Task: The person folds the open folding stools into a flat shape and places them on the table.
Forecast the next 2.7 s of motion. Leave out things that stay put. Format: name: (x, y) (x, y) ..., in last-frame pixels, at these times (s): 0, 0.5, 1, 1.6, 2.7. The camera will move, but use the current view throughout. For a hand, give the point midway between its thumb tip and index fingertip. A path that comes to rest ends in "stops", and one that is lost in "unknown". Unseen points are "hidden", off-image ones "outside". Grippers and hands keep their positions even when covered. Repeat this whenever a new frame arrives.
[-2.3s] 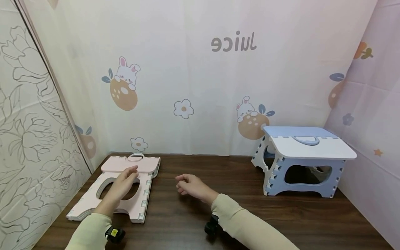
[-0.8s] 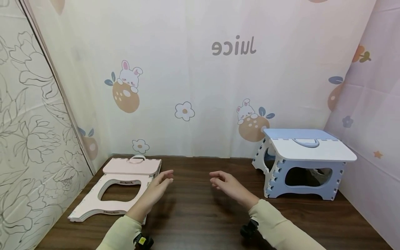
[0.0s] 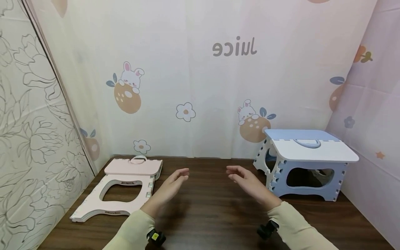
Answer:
left hand: (194, 174) (206, 171) (218, 169) (233, 169) (259, 169)
right hand: (234, 172) (249, 168) (263, 167) (286, 166) (327, 171)

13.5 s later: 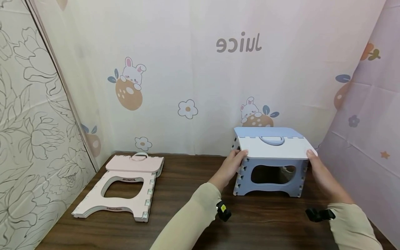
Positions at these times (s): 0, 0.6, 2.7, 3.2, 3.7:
blue and white folding stool: (271, 160) (265, 159) (247, 160) (242, 159) (238, 159)
left hand: (252, 152) (246, 152) (225, 151) (221, 151) (216, 150)
right hand: (317, 150) (309, 148) unknown

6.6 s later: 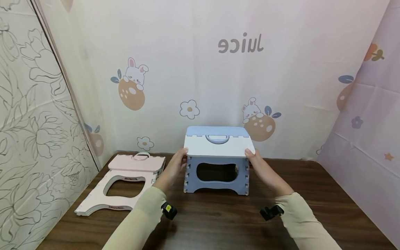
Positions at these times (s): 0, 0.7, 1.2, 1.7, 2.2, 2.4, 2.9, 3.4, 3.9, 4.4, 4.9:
left hand: (195, 150) (190, 150) (190, 149) (189, 148) (189, 152) (191, 158) (194, 169) (195, 174) stops

